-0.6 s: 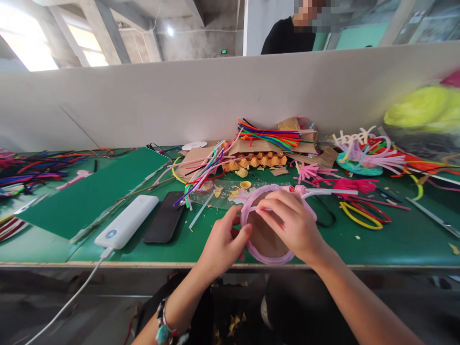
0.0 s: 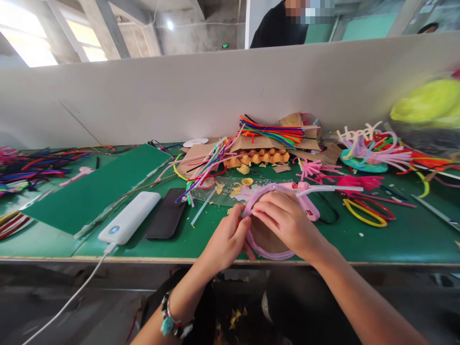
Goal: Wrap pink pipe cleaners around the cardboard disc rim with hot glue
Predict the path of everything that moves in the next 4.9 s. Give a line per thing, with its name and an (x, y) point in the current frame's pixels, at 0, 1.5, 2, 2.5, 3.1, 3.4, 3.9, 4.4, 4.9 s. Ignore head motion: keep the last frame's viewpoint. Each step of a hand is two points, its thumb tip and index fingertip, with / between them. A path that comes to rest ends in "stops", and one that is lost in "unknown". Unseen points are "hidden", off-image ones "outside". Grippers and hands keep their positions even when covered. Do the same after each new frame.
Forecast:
cardboard disc with pink pipe cleaner rim: (270, 225) (269, 224) (277, 238) (273, 238) (274, 238) (273, 236) (285, 253) (284, 245) (279, 238)
left hand: (251, 216)/(253, 221) (250, 219)/(251, 230) (253, 219)/(257, 224) (250, 224)/(249, 232) (246, 223)/(244, 233) (248, 224)/(246, 234) (258, 231)/(259, 238) (255, 230)/(253, 240) (251, 226)/(252, 235)
right hand: (256, 211)/(253, 214) (257, 203)/(257, 198) (253, 210)/(254, 208) (253, 210)/(252, 208) (265, 201)/(261, 204) (267, 201)/(263, 204) (258, 217)/(257, 221) (266, 210)/(261, 211) (265, 206)/(260, 205)

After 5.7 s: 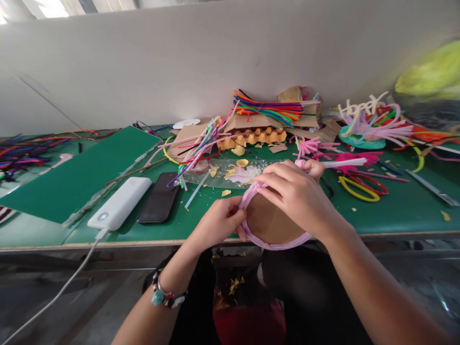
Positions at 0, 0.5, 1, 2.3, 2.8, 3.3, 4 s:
cardboard disc with pink pipe cleaner rim: (274, 217) (274, 216) (272, 211) (275, 227) (270, 224) (264, 210) (265, 209)
left hand: (246, 214)/(250, 217) (247, 212)/(248, 219) (240, 207)/(243, 215) (249, 214)/(248, 222) (245, 212)/(241, 220) (239, 207)/(239, 215) (244, 209)/(241, 217)
right hand: (261, 183)/(257, 186) (260, 182)/(258, 185) (265, 179)/(261, 179) (255, 195)/(256, 196) (255, 192)/(252, 192) (263, 191)/(257, 198) (262, 184)/(262, 191)

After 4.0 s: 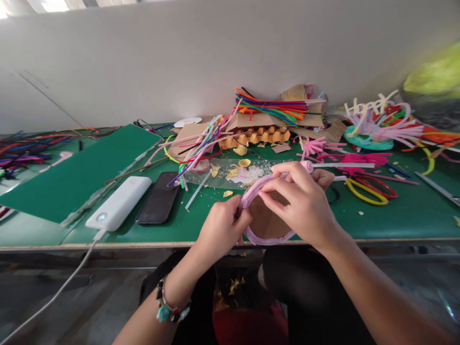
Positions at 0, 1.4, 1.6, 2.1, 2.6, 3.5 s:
cardboard disc with pink pipe cleaner rim: (270, 213) (272, 227) (271, 219) (269, 213) (267, 224) (265, 211)
left hand: (247, 212)/(244, 220) (250, 212)/(245, 224) (247, 213)/(248, 223) (246, 211)/(247, 222) (253, 213)/(246, 229) (243, 202)/(239, 218)
right hand: (266, 186)/(266, 193) (255, 200)/(251, 199) (265, 191)/(260, 188) (266, 187)/(261, 178) (257, 198)/(255, 197) (267, 189)/(266, 197)

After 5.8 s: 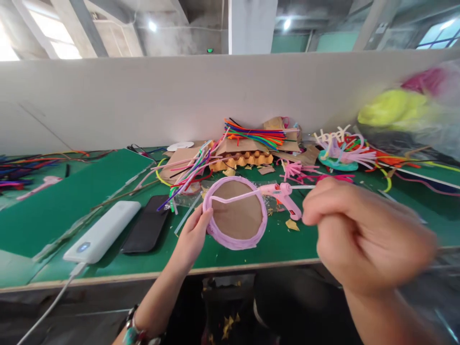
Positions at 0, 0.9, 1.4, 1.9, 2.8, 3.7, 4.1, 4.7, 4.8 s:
cardboard disc with pink pipe cleaner rim: (235, 213) (241, 214) (223, 211) (227, 208) (235, 218) (238, 221) stops
pink hot glue gun: (282, 195) (282, 195) (282, 195) (277, 191) (275, 198) (269, 200) (273, 196) (284, 187) (284, 187)
left hand: (215, 207)/(218, 200) (215, 214)/(221, 208) (202, 210)/(207, 206) (208, 212)/(214, 212) (217, 215)/(228, 210) (220, 219)/(230, 213) stops

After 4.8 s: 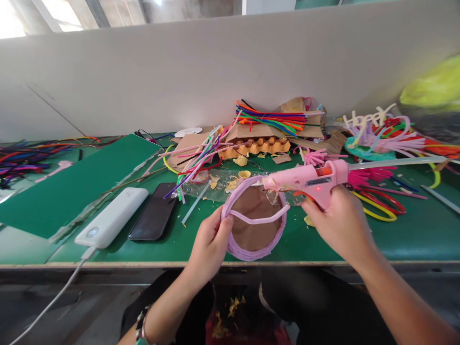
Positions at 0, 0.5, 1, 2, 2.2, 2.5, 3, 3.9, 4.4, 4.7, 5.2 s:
cardboard disc with pink pipe cleaner rim: (254, 218) (252, 215) (250, 215) (247, 212) (246, 212) (245, 211) (241, 208) (234, 203) (231, 200) stops
pink hot glue gun: (310, 180) (316, 176) (319, 175) (317, 175) (317, 176) (316, 176) (313, 178) (305, 182) (302, 184) (302, 184) (299, 187)
left hand: (230, 213)/(243, 207) (229, 212)/(239, 203) (227, 211)/(238, 203) (224, 210)/(234, 212) (223, 209)/(233, 210) (223, 209)/(233, 207) (220, 207)/(231, 207) (213, 203)/(222, 197) (210, 201)/(219, 194) stops
right hand: (307, 198)/(318, 202) (312, 193)/(328, 200) (313, 192)/(313, 188) (317, 193)/(318, 192) (318, 192)/(321, 196) (318, 190)/(315, 191) (316, 190)/(315, 177) (313, 193)/(309, 179) (304, 196)/(307, 181) (303, 198)/(305, 184) (304, 200)/(304, 184)

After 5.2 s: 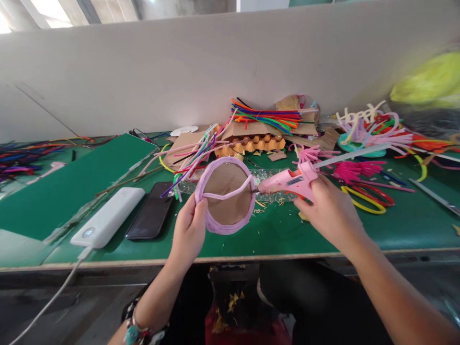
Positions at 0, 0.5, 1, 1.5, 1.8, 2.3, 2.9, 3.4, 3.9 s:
cardboard disc with pink pipe cleaner rim: (225, 196) (223, 193) (220, 190) (216, 186) (212, 186) (216, 186) (226, 193) (230, 214) (233, 214)
pink hot glue gun: (292, 182) (289, 185) (284, 189) (289, 184) (303, 169) (292, 174) stops
left hand: (205, 198)/(214, 191) (203, 197)/(212, 194) (201, 197)/(210, 195) (198, 196)/(205, 192) (193, 194)/(200, 189) (197, 195)/(204, 189) (210, 200)/(217, 194) (213, 200)/(218, 198) (210, 191)/(215, 189)
right hand: (297, 195)/(297, 180) (295, 198)/(295, 182) (293, 203)/(290, 190) (286, 202)/(291, 198) (300, 179)/(303, 177) (305, 187)/(307, 184) (297, 198)/(284, 208) (300, 198)/(284, 198) (298, 188)/(294, 195)

